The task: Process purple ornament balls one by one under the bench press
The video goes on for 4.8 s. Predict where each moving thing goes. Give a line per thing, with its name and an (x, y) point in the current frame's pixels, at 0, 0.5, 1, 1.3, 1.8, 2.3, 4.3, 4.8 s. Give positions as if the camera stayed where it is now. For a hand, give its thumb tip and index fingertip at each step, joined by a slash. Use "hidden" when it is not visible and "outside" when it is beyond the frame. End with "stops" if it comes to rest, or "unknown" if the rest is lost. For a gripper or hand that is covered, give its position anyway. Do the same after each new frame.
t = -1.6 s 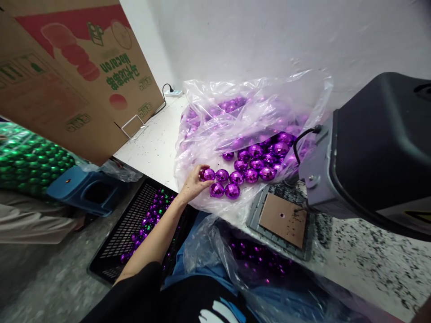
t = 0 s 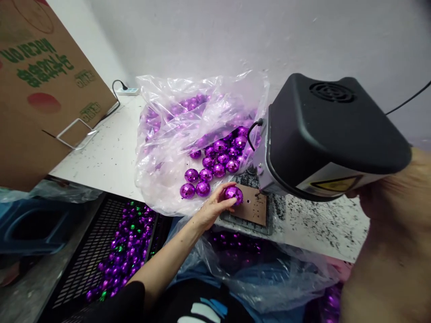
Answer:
purple ornament ball: (233, 196) (244, 198) (251, 198) (252, 199) (253, 199) (254, 198) hidden hidden
purple ornament ball: (187, 190) (187, 190) (187, 190) (187, 190) (187, 190) (187, 190) (188, 186) (221, 197)
metal press lever with red grip: hidden hidden (396, 153) (370, 215) (342, 232) (332, 233) hidden hidden
left hand: (238, 200)/(236, 184) (253, 207)/(246, 189) (259, 208)/(253, 189) (258, 207)/(253, 191) (258, 207)/(253, 191) (257, 207)/(252, 191) (184, 184)/(191, 177) (215, 185)/(232, 197)

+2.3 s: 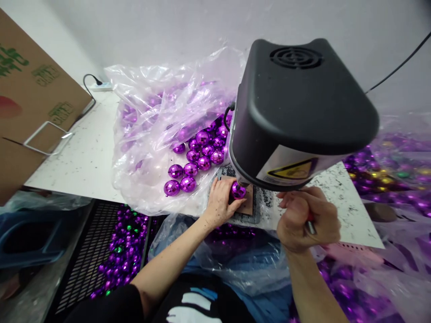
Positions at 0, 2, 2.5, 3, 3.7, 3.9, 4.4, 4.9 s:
purple ornament ball: (172, 188) (168, 184) (203, 192) (228, 193) (237, 190) stops
metal press lever with red grip: (308, 220) hidden hidden (374, 143) (369, 139) (360, 179) (322, 220) (312, 223)
left hand: (243, 198)/(238, 182) (162, 183)/(172, 174) (197, 180)/(215, 191) (236, 200)/(229, 181) (246, 198)/(239, 182) (244, 196)/(239, 182) (243, 197)/(240, 182) (246, 198)/(243, 186)

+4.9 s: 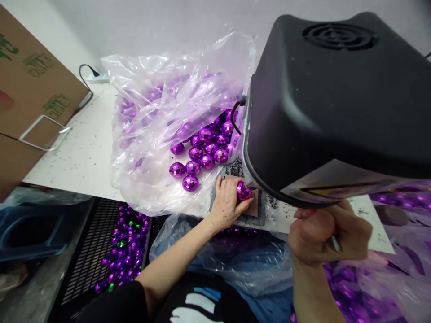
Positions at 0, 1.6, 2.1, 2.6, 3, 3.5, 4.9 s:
purple ornament ball: (243, 190) (236, 241) hidden hidden hidden hidden hidden
purple ornament ball: (191, 182) (191, 182) (189, 181) (224, 194) (233, 194) (242, 190) (243, 191)
metal press lever with red grip: (331, 235) hidden hidden hidden (412, 121) (414, 120) (322, 229)
left hand: (251, 199)/(248, 186) (232, 254)/(238, 232) (196, 184)/(195, 171) (235, 201)/(229, 184) (242, 204)/(237, 182) (248, 198)/(244, 181) (248, 200)/(245, 186)

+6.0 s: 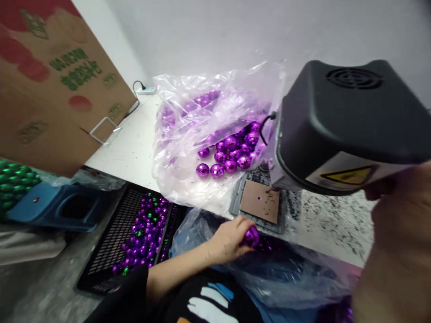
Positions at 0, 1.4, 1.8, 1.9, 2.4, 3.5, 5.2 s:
purple ornament ball: (203, 170) (240, 196) (255, 195) (259, 194) (262, 195) (263, 194) hidden
left hand: (252, 245)/(256, 221) (244, 208)/(244, 188) (260, 203)/(256, 185) (264, 203)/(260, 186) (269, 206)/(264, 186) (268, 205)/(265, 189) (223, 175)/(218, 165)

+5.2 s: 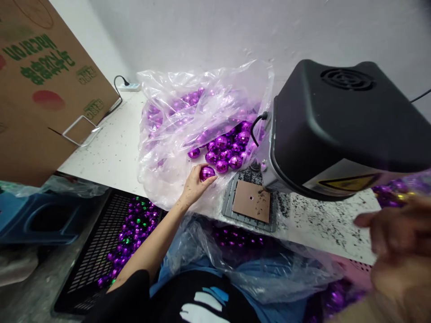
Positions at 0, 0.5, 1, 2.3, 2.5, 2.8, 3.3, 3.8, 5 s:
purple ornament ball: (207, 173) (216, 141) (236, 184) (256, 194) (256, 195) (257, 195) (256, 194) (257, 194) hidden
metal press lever with red grip: hidden hidden hidden (417, 157) (409, 187) (378, 225) (345, 232) (333, 231) (422, 168)
left hand: (217, 175)/(210, 166) (228, 146)/(219, 136) (244, 187)/(241, 178) (261, 204)/(258, 186) (261, 204)/(258, 187) (261, 204)/(259, 188) (261, 204)/(258, 190) (260, 204)/(258, 188) (237, 168)/(243, 161)

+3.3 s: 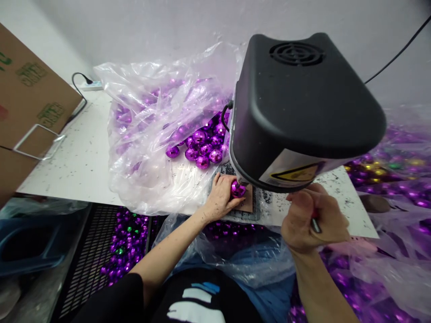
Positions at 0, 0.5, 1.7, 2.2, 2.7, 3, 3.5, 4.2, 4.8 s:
purple ornament ball: (215, 156) (215, 156) (216, 154) (208, 173) (216, 188) (223, 189) (228, 186) (238, 188) (238, 188)
metal press lever with red grip: (312, 218) (304, 217) (372, 148) (374, 148) (374, 140) (372, 116) (369, 118) (373, 120) (319, 217)
left hand: (243, 197)/(240, 182) (243, 196)/(240, 181) (217, 164)/(223, 156) (199, 163)/(211, 160) (222, 193)/(221, 180) (218, 186)/(226, 178) (234, 193)/(229, 177) (244, 198)/(240, 179) (244, 199)/(240, 180)
right hand: (294, 196)/(292, 199) (287, 199)/(285, 194) (340, 120)/(320, 154) (335, 118)/(322, 155) (339, 112)/(321, 152) (330, 105)/(324, 140) (337, 100)/(337, 140) (339, 102)/(333, 141) (302, 195)/(293, 189)

